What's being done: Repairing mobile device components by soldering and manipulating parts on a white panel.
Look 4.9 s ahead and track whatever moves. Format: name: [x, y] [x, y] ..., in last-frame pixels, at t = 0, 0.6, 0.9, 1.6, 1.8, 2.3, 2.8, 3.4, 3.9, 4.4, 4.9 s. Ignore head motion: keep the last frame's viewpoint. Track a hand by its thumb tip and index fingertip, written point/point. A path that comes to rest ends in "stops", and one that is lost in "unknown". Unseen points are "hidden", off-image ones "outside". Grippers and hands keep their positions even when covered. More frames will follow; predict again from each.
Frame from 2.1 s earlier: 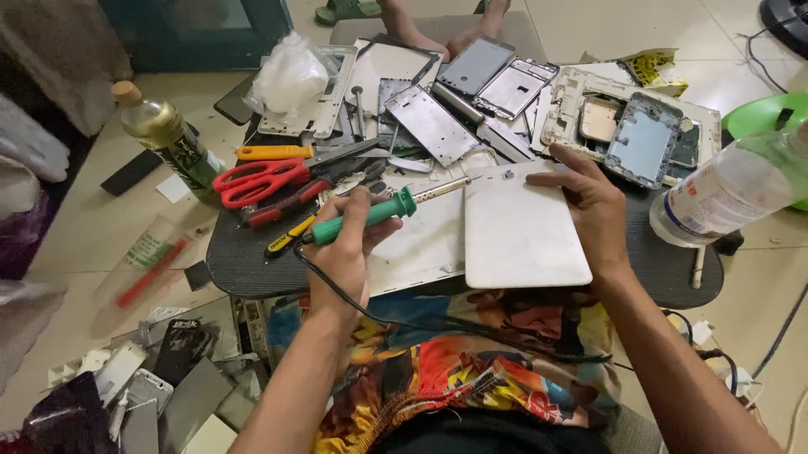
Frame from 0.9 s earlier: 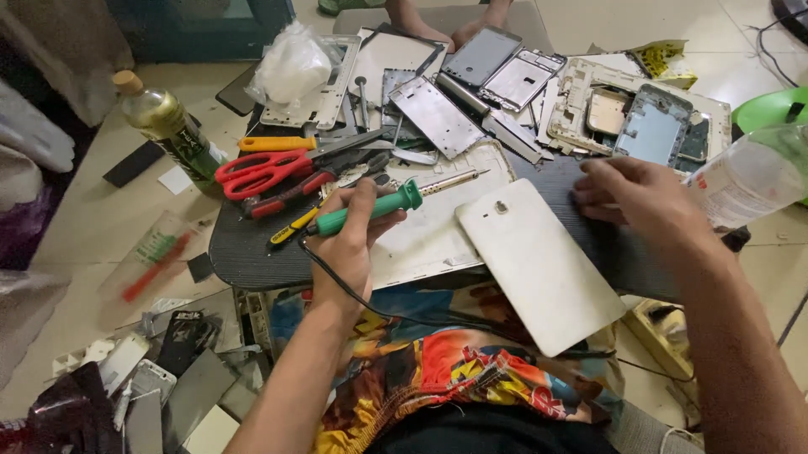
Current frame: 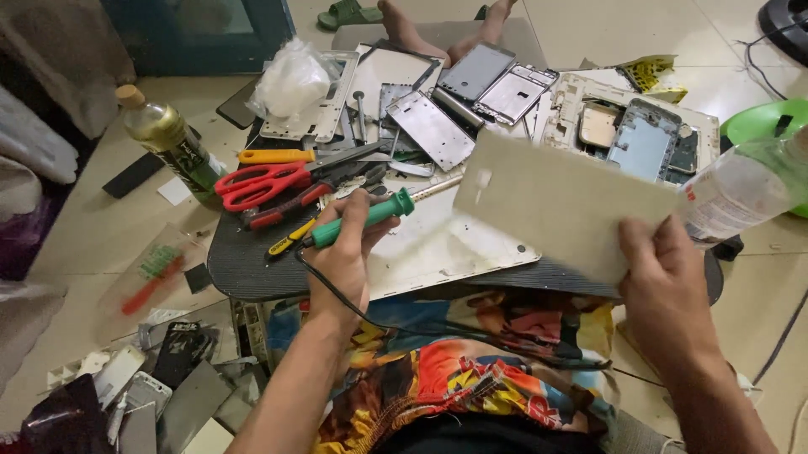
green-handled soldering iron: [384, 209] [382, 206] [397, 190] [409, 188] [410, 191] [414, 194] [412, 196] [411, 201] [415, 207] stops
white tablet back cover: [562, 206] [528, 167] [524, 164] [521, 162] [522, 164] [521, 163] [520, 165] [519, 166] [516, 163] [525, 172] [521, 174]
left hand: [357, 199]/[371, 205] [376, 192]/[383, 193] [398, 179]/[401, 177] [403, 175]/[415, 171] [404, 181]/[414, 178] [408, 181]/[423, 183] [406, 184]/[421, 183] [402, 190]/[417, 191] [407, 198]/[419, 197] [410, 190]/[418, 200] [415, 191]/[423, 208]
right hand: [630, 227]/[612, 225] [548, 202]/[575, 185] [549, 206]/[564, 195] [550, 206]/[559, 201] [551, 206]/[560, 204] [551, 205]/[558, 205] [550, 206]/[558, 206] [548, 207]/[558, 209] [546, 206]/[556, 211] [525, 211]/[540, 218] [524, 206]/[528, 213]

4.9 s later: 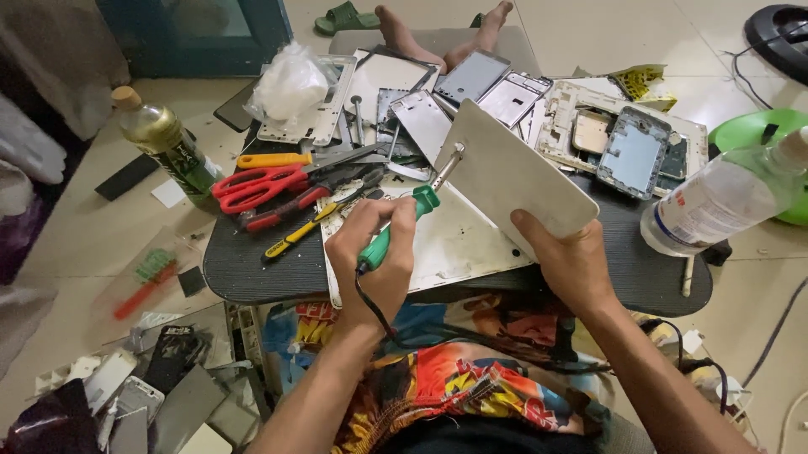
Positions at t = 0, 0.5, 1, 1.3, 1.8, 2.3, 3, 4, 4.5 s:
left hand: [409, 197]/[416, 213] [415, 201]/[423, 215] [414, 201]/[423, 215] [418, 198]/[427, 214] [414, 180]/[419, 199] [414, 181]/[421, 199] [412, 198]/[419, 212] [406, 205]/[415, 218] [404, 210]/[416, 220]
right hand: [515, 210]/[520, 218] [516, 212]/[519, 217] [512, 210]/[518, 219] [514, 210]/[520, 220] [513, 212]/[518, 223] [513, 210]/[517, 231] stops

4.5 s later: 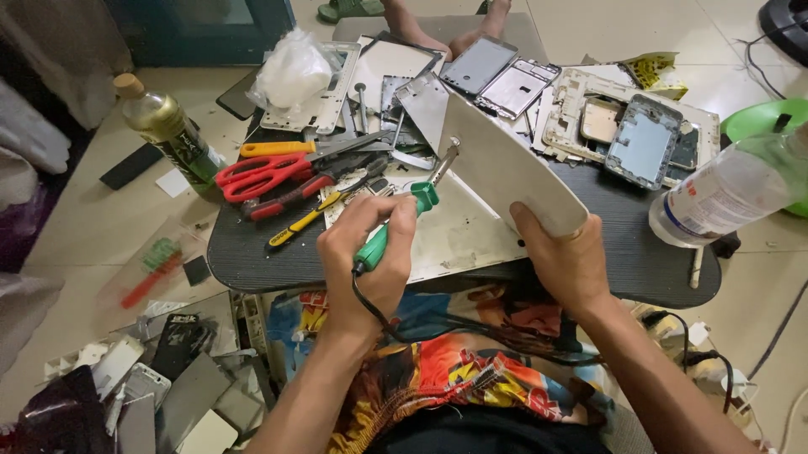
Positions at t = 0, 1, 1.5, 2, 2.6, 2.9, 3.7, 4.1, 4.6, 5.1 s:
green-handled soldering iron: [410, 209] [414, 197] [414, 211] [415, 214] [389, 210] [405, 195] [392, 193] [396, 191] [403, 195] [397, 180]
left hand: [407, 199]/[419, 209] [414, 182]/[421, 192] [416, 207]/[421, 202] [420, 212]/[425, 206] [391, 196]/[394, 205] [407, 183]/[411, 190] [387, 183]/[392, 193] [399, 179]/[397, 185] [411, 191]/[405, 190] [394, 165]/[397, 179]
right hand: [518, 203]/[525, 227] [517, 202]/[524, 225] [510, 204]/[519, 224] [512, 205]/[518, 224] [512, 197]/[520, 215] [510, 200]/[518, 210] [511, 204]/[523, 217] [512, 200]/[523, 224] [514, 198]/[525, 227] [515, 199]/[523, 220]

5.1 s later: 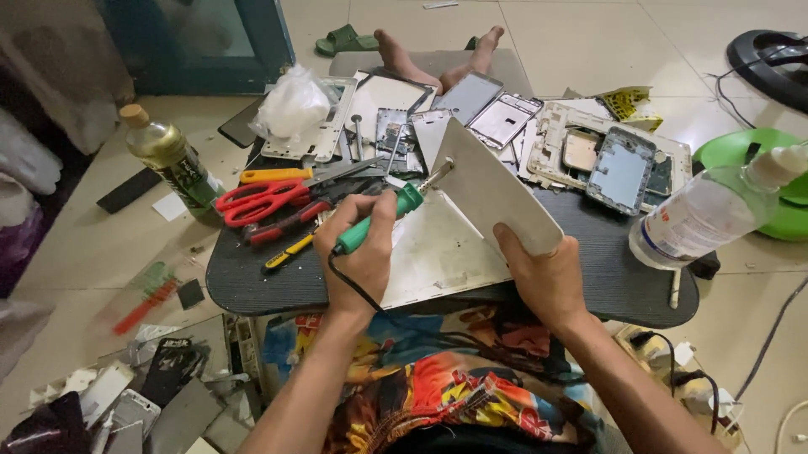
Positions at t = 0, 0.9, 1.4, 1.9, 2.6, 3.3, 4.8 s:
green-handled soldering iron: [393, 208] [385, 170] [379, 170] [379, 171] [374, 180] [370, 188] [369, 201]
left hand: [390, 194]/[392, 207] [391, 142]/[398, 163] [381, 141]/[385, 165] [382, 145]/[386, 167] [375, 153]/[379, 176] [371, 161]/[375, 183] [369, 177]/[374, 203]

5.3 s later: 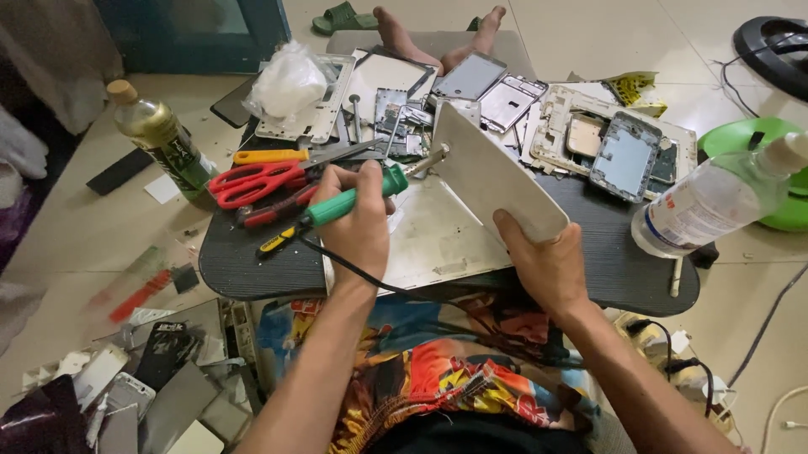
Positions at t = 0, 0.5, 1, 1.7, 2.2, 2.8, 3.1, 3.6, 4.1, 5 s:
green-handled soldering iron: [374, 188] [390, 187] [404, 203] [401, 223] [400, 197] [405, 187] [406, 196] [404, 200] stops
left hand: [374, 163]/[380, 189] [385, 163]/[395, 188] [399, 182]/[404, 206] [396, 197]/[403, 220] [397, 172]/[398, 198] [400, 163]/[403, 187] [400, 170]/[403, 194] [399, 177]/[402, 201] [398, 180]/[401, 204] [398, 185]/[401, 210]

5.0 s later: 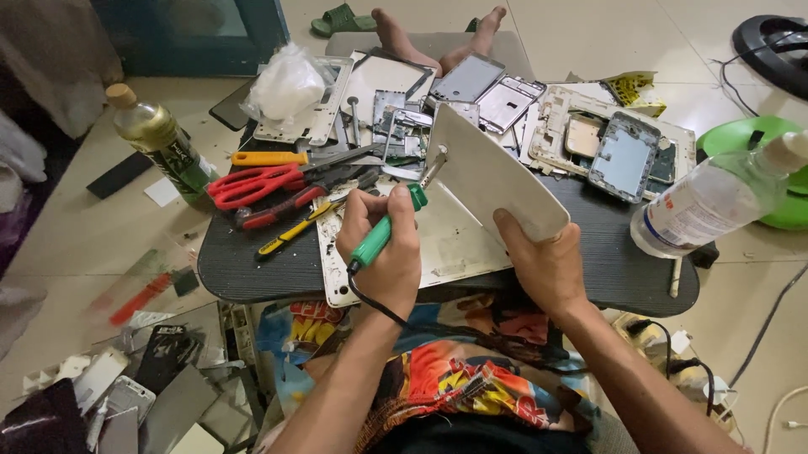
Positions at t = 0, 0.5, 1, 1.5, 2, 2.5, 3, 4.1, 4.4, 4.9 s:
green-handled soldering iron: [400, 209] [399, 213] [388, 221] [405, 195] [408, 204] [403, 205] [408, 200] [361, 221] [371, 222] [361, 209]
white tablet back cover: [495, 175] [493, 177] [494, 173] [494, 174] [493, 175] [493, 176] [494, 174] [497, 217] [504, 221] [516, 211]
left hand: [394, 188]/[397, 213] [394, 190]/[395, 214] [386, 196]/[390, 221] [403, 171]/[404, 198] [407, 179]/[405, 203] [402, 182]/[402, 206] [406, 176]/[407, 202] [357, 194]/[361, 220] [371, 198]/[368, 226] [359, 182]/[361, 211]
right hand: [498, 207]/[508, 239] [498, 208]/[508, 239] [501, 209]/[510, 237] [501, 211]/[507, 233] [499, 208]/[510, 238] [500, 208]/[509, 238] [497, 212]/[507, 231] [540, 267]/[502, 210] [520, 233]/[538, 199] [481, 246]/[523, 171]

